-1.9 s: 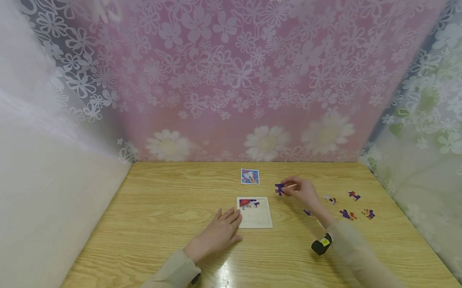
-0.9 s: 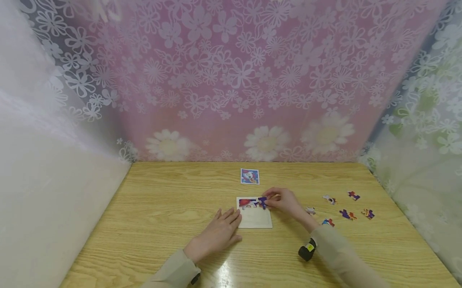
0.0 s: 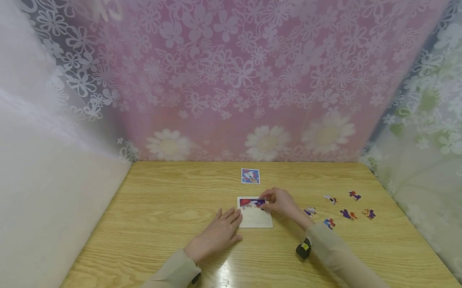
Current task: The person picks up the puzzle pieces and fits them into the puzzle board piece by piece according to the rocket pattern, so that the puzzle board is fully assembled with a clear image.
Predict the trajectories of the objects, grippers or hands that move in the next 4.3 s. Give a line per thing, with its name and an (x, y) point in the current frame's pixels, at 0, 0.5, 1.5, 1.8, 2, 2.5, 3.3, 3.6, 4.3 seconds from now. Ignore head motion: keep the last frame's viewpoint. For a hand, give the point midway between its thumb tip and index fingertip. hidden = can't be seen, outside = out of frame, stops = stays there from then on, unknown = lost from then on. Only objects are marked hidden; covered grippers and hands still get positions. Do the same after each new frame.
purple and white puzzle piece: (310, 212) (310, 212) (310, 212) (310, 212) (310, 212) (310, 212) (309, 211) (310, 209) (303, 204)
right hand: (265, 202) (264, 202) (278, 192) (290, 192) (298, 193) (312, 201) (312, 208) (314, 209) (310, 201)

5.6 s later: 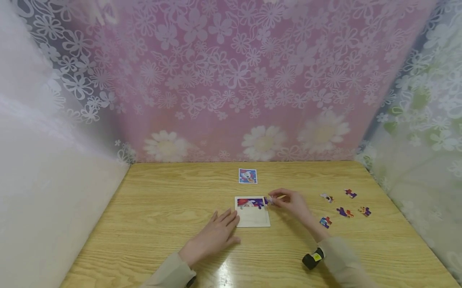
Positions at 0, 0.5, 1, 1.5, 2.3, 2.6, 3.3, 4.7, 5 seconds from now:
purple and white puzzle piece: (269, 200) (250, 205) (241, 209) stops
right hand: (275, 197) (257, 201) (248, 207) (249, 208) (248, 209) (248, 210) (249, 206) (245, 207) (245, 209)

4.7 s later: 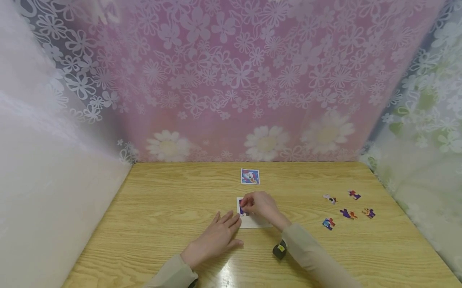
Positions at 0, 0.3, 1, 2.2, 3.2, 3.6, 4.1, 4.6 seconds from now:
right hand: (247, 208) (247, 209) (247, 212) (251, 199) (313, 185) (327, 190) (330, 198) (331, 198)

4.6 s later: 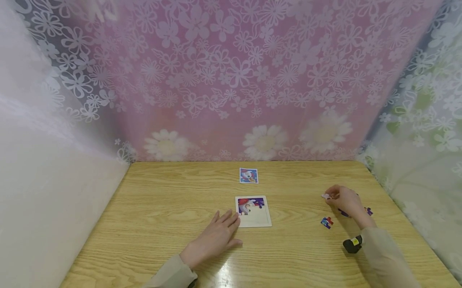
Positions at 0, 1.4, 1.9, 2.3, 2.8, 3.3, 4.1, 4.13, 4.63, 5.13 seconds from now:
white puzzle piece with dark spot: (327, 196) (309, 192) (296, 191) (283, 192) (268, 196) (255, 207) (252, 210) stops
right hand: (330, 197) (311, 189) (299, 187) (286, 188) (270, 193) (259, 202) (257, 206) stops

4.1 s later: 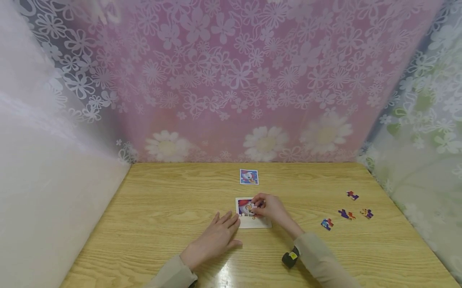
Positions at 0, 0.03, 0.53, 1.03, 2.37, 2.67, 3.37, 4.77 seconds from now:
right hand: (257, 207) (257, 207) (256, 207) (256, 207) (256, 206) (257, 206) (255, 216) (256, 207)

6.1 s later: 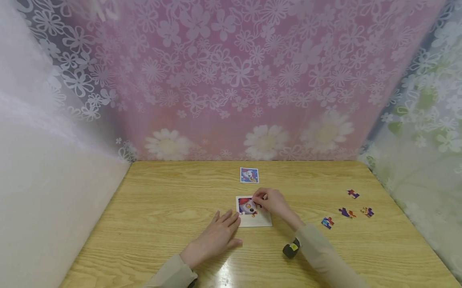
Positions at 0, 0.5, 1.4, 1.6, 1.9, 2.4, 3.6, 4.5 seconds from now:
red and purple puzzle piece: (353, 194) (353, 194) (353, 194) (353, 194) (353, 193) (352, 193) (342, 187) (318, 186)
right hand: (258, 199) (280, 188) (346, 179) (352, 182) (355, 190) (356, 193) (344, 184) (322, 182)

